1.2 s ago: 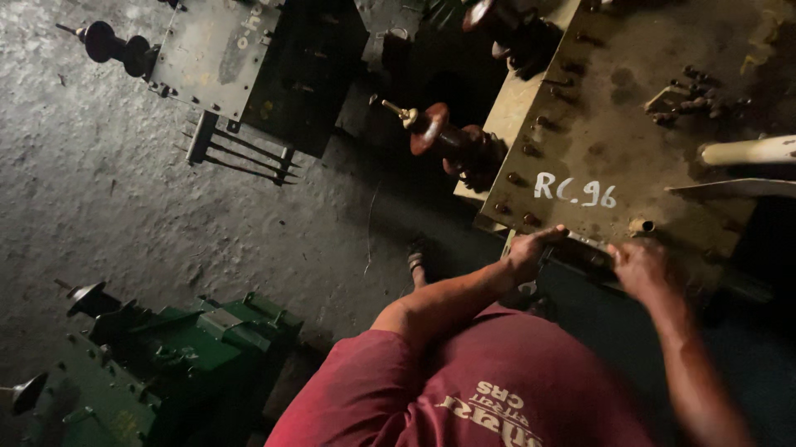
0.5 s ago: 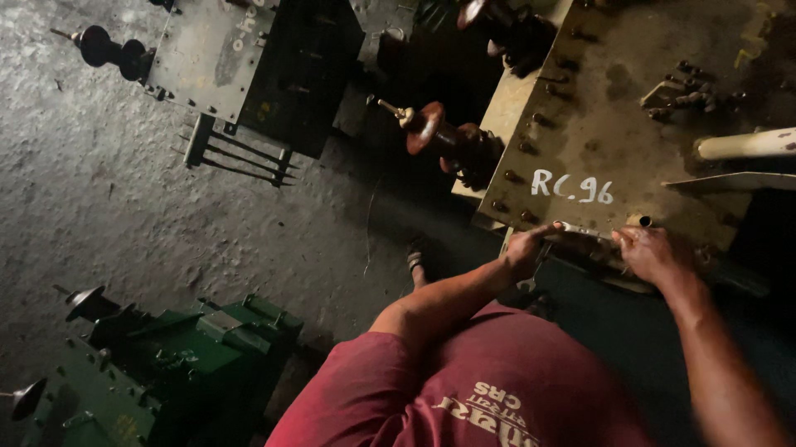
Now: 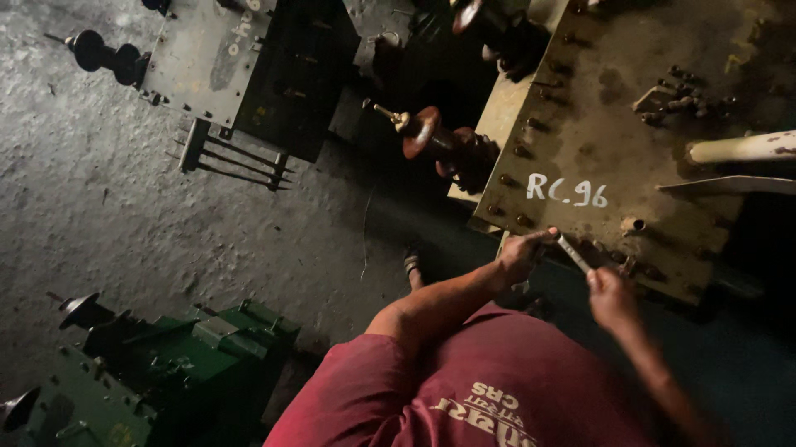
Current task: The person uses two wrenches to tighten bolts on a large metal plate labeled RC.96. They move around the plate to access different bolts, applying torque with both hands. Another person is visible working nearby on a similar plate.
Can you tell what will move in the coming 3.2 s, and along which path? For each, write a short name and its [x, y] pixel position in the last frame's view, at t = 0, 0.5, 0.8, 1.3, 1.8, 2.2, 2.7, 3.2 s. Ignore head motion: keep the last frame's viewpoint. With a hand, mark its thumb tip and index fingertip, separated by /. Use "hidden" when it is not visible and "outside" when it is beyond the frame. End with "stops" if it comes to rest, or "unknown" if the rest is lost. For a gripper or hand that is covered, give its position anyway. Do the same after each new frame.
silver wrench: [575, 255] [575, 254] [577, 258] [583, 252] [561, 274] [581, 253] [583, 242] [574, 258]
left hand: [552, 227]/[556, 233] [549, 228]/[556, 230] [547, 237]/[547, 239] [548, 233]/[540, 240] [548, 232]/[549, 242] [542, 236]/[531, 251] [546, 230]/[527, 227] [546, 223]/[534, 221]
right hand: [587, 264]/[591, 278] [592, 257]/[591, 266] [596, 262]/[602, 274] [613, 266]/[625, 267] [566, 304]/[568, 315] [613, 265]/[618, 266] [615, 250]/[623, 250] [587, 276]/[602, 290]

